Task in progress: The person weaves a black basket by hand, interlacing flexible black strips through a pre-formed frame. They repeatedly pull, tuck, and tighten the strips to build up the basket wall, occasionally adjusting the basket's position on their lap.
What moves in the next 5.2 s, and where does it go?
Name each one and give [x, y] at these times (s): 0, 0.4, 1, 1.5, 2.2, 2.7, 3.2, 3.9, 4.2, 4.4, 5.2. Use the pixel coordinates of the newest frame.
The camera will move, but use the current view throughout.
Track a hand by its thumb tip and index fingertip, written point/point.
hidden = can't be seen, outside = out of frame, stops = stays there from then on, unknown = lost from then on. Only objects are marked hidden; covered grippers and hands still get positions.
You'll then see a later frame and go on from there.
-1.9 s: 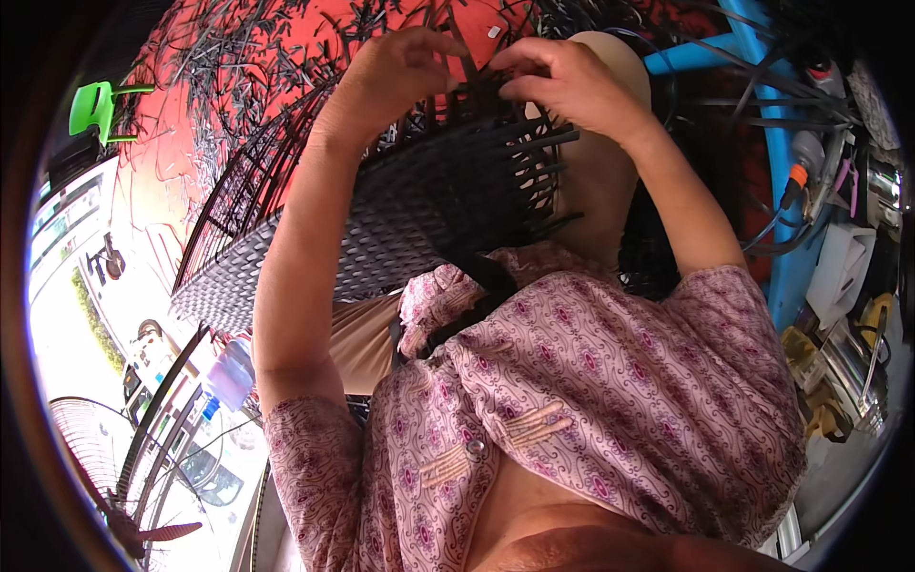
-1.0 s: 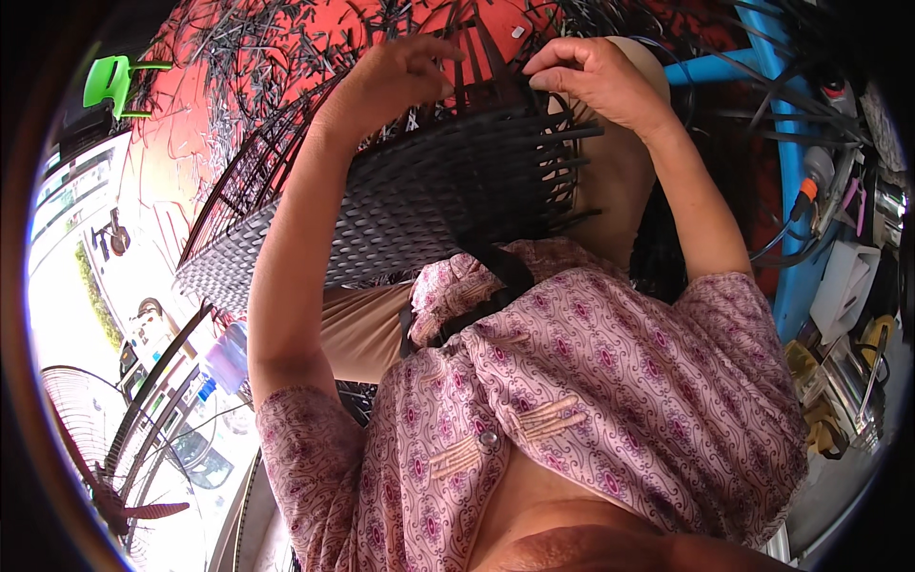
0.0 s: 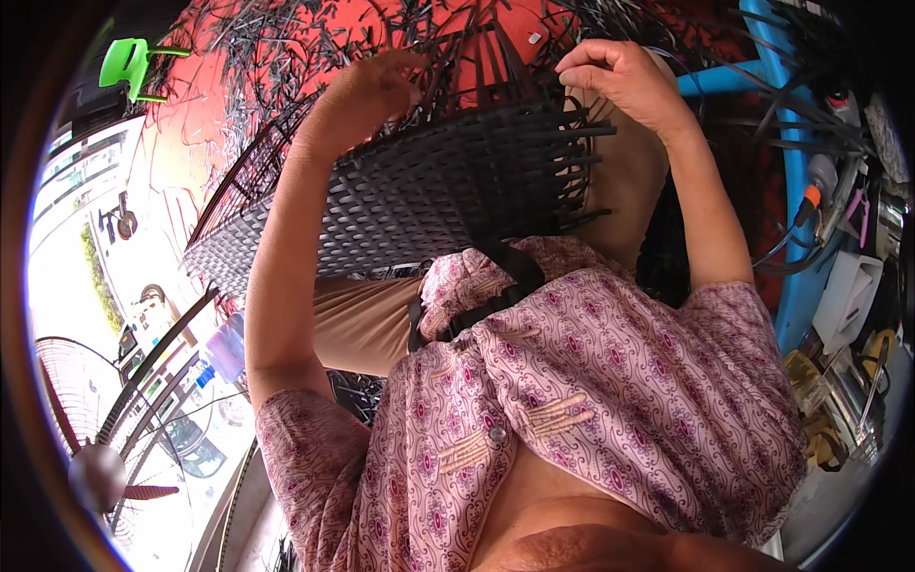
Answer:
black woven basket: [415, 172] [414, 169] [411, 172] [410, 170] [407, 174] [405, 174] [398, 173] [391, 179] [390, 180] [389, 181] [382, 183]
black weaving strip: [538, 80] [542, 84] [539, 76] [534, 80] [499, 100] [492, 101] [470, 103] [448, 117] [443, 119] [438, 120] [423, 121]
left hand: [411, 94]/[421, 63] [393, 111]/[408, 87] [400, 117]/[421, 96] [376, 100]/[389, 82] [356, 125]/[368, 106] [363, 130]/[376, 117] [332, 133]/[346, 114] [332, 139]/[352, 127] [331, 136]/[353, 129] [331, 138]/[348, 133] [319, 141]/[335, 132]
right hand: [565, 78]/[563, 75] [571, 82]/[569, 79] [568, 69]/[569, 68] [559, 75]/[559, 75] [581, 78]/[581, 81] [587, 69]/[585, 72] [572, 80]/[568, 82] [603, 67]/[597, 68] [594, 67]/[589, 69] [592, 61]/[588, 65] [584, 62]/[582, 67]

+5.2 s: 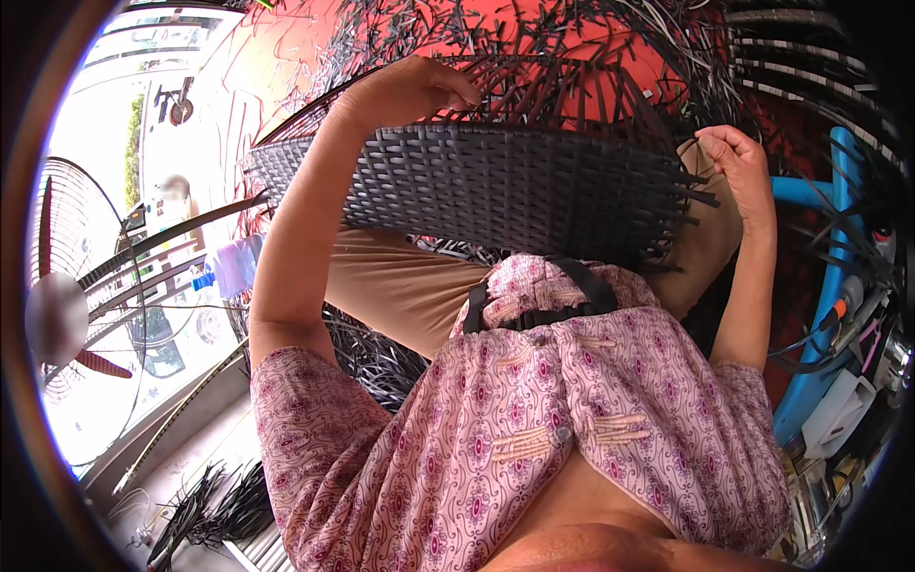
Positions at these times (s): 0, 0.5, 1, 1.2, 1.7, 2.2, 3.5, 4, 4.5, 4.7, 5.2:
black woven basket: [497, 164] [495, 168] [467, 174] [456, 172] [444, 173] [435, 168] [486, 167] stops
black weaving strip: [558, 127] [552, 126] [456, 121] [447, 120] [467, 137] [472, 138] [536, 126] [537, 128] [530, 127] stops
left hand: [455, 100]/[472, 100] [444, 106]/[461, 99] [402, 137]/[392, 120] [458, 177]/[438, 165] [491, 173]/[459, 154] [489, 171]/[462, 151] [417, 109]/[436, 96] [406, 86]/[417, 75] [408, 111]/[430, 98] [398, 104]/[415, 94] [392, 110]/[407, 104]
right hand: [703, 137]/[698, 140] [688, 149]/[682, 147] [500, 126]/[489, 97] [473, 141]/[458, 114] [485, 147]/[467, 118] [486, 143]/[477, 117] [728, 161]/[714, 167] [708, 163]/[703, 157] [700, 167]/[697, 160] [696, 161]/[691, 154] [712, 161]/[708, 158]

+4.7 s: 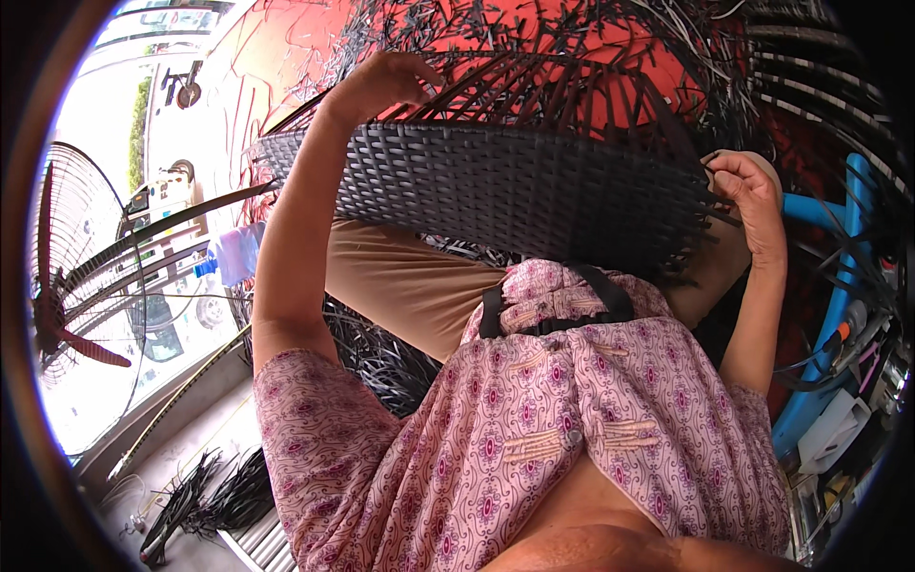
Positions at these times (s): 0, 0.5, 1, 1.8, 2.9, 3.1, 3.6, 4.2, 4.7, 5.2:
black woven basket: [512, 169] [511, 168] [506, 166] [502, 166] [487, 165] [485, 166] stops
black weaving strip: [555, 130] [554, 129] [547, 127] [536, 128] [510, 128] [505, 128] stops
left hand: [418, 97]/[436, 87] [411, 103]/[427, 97] [398, 107]/[413, 97] [384, 98]/[399, 92] [355, 112]/[370, 101] [361, 108]/[378, 102] [366, 109]/[383, 103] [359, 105]/[374, 91] [364, 97]/[378, 85] [347, 114]/[362, 103]
right hand: [718, 175]/[713, 167] [733, 176]/[729, 173] [716, 166]/[711, 154] [726, 172]/[722, 160] [731, 175]/[726, 167] [729, 169]/[726, 159] [729, 167]/[727, 155] [717, 163]/[715, 149] [731, 165]/[730, 152] [720, 163]/[718, 150]

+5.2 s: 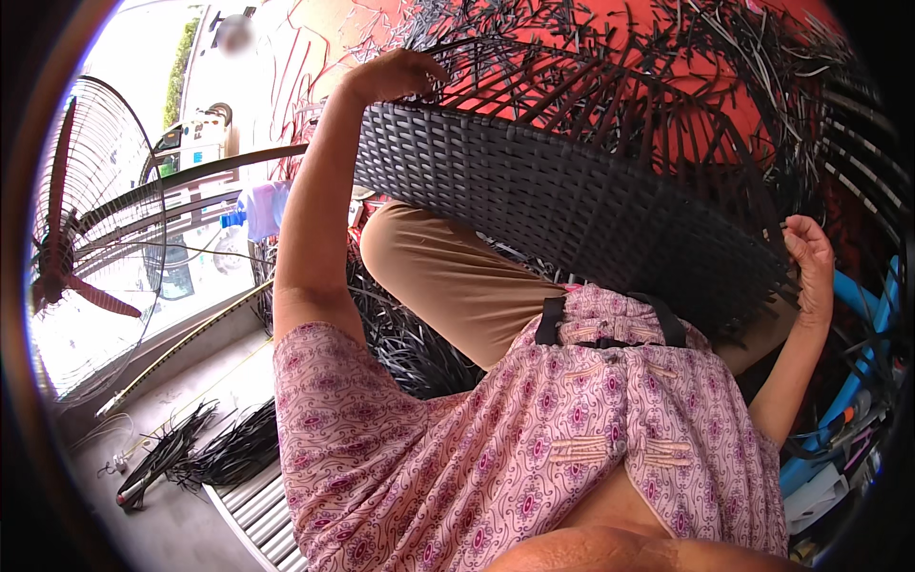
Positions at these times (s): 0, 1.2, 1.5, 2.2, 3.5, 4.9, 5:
black weaving strip: [595, 147] [590, 143] [590, 145] [578, 141] [577, 140] [565, 137] [564, 137]
left hand: [427, 90]/[446, 82] [418, 87]/[418, 81] [410, 85]/[404, 84] [388, 87]/[390, 83] [368, 85]/[367, 76] [351, 70]/[352, 59] [348, 70]/[349, 59]
right hand: [787, 233]/[788, 218] [790, 241]/[788, 241] [787, 233]/[786, 237] [789, 244]/[787, 244] [795, 256]/[791, 254] [810, 270]/[807, 263] [811, 269]/[808, 260]

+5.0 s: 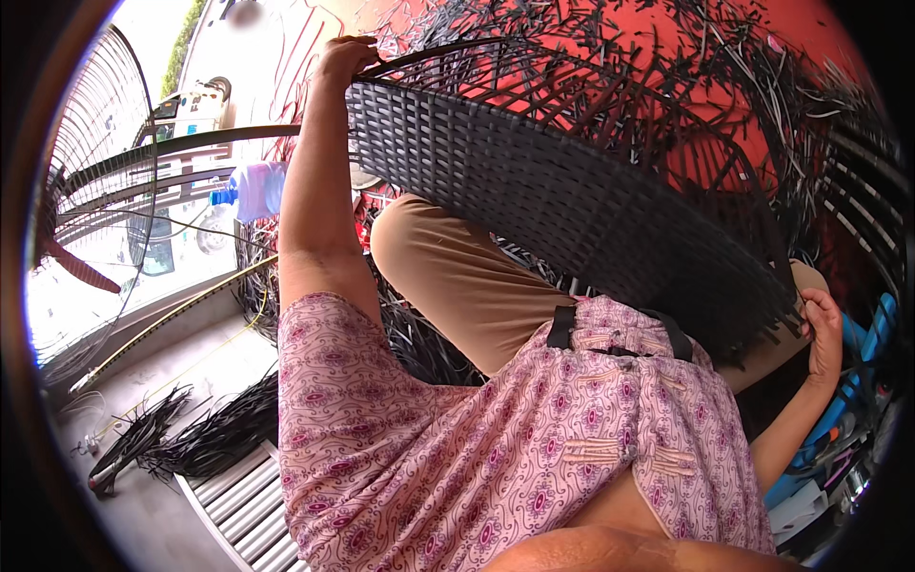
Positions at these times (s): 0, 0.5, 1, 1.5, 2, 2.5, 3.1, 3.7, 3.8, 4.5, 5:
black woven basket: [579, 186] [566, 185] [583, 195] [626, 207] [623, 207] [623, 212] [626, 222] [643, 224] [648, 224] [652, 229] [657, 234]
left hand: [371, 50]/[373, 40] [314, 62]/[309, 53] [305, 100]/[301, 95] [661, 192]/[689, 144] [659, 193]/[690, 150] [657, 191]/[686, 160] [661, 197]/[691, 171] [685, 211]/[719, 188] [716, 239]/[750, 215] stops
right hand: [809, 299]/[806, 290] [806, 283]/[805, 268] [803, 291]/[800, 274] [694, 223]/[716, 192] [684, 223]/[709, 191] [682, 221]/[705, 191] [688, 222]/[716, 198] [732, 253]/[757, 230] [739, 258]/[761, 234] [736, 253]/[759, 219] [736, 249]/[759, 233]

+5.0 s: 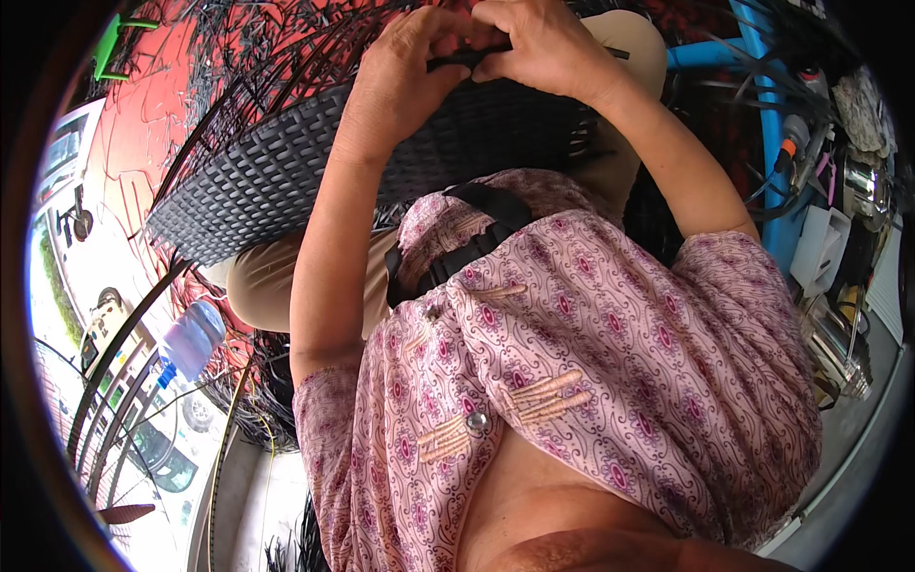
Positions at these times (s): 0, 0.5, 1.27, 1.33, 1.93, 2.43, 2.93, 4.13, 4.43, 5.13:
black woven basket: [389, 124] [397, 125] [399, 122] [399, 123] [372, 126] [358, 132] [339, 140] [306, 146] [300, 154] [328, 117]
left hand: [459, 75]/[464, 32] [522, 63]/[526, 24] [527, 64]/[547, 23] [527, 64]/[549, 25] [533, 73]/[559, 49] [298, 120]/[292, 73] [308, 115]/[309, 66] [275, 128]/[263, 86] [272, 134]/[256, 102] [147, 200]/[159, 193]
right hand: [484, 66]/[493, 33] [578, 38]/[588, 37] [576, 60]/[600, 62] [576, 63]/[601, 64] [588, 73]/[599, 71] [431, 61]/[436, 29] [327, 116]/[325, 74] [294, 120]/[287, 88] [295, 121]/[286, 93] [320, 103]/[337, 54]

